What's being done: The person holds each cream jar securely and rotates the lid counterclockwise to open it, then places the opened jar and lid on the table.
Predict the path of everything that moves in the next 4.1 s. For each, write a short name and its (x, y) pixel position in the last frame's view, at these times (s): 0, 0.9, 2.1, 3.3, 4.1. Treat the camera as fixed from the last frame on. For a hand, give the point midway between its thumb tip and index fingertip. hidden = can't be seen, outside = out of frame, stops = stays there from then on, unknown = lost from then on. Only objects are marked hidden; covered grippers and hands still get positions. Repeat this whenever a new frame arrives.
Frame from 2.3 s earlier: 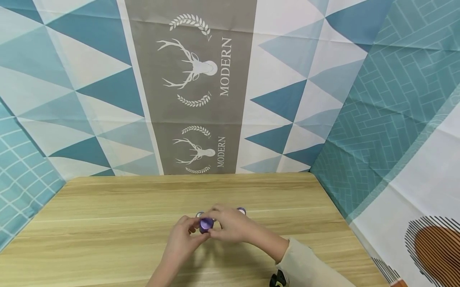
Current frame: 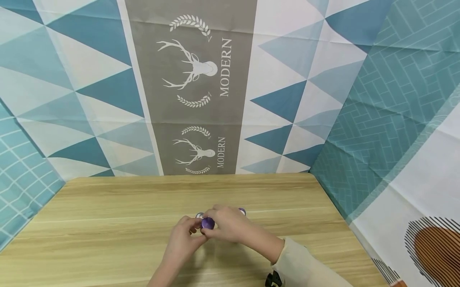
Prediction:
small purple cream jar: (205, 228) (204, 228) (202, 228) (197, 237) (199, 238)
purple jar lid: (208, 224) (208, 224) (215, 223) (211, 236) (213, 237)
left hand: (202, 232) (203, 232) (199, 232) (193, 243) (193, 246)
right hand: (198, 228) (196, 226) (208, 226) (206, 239) (208, 242)

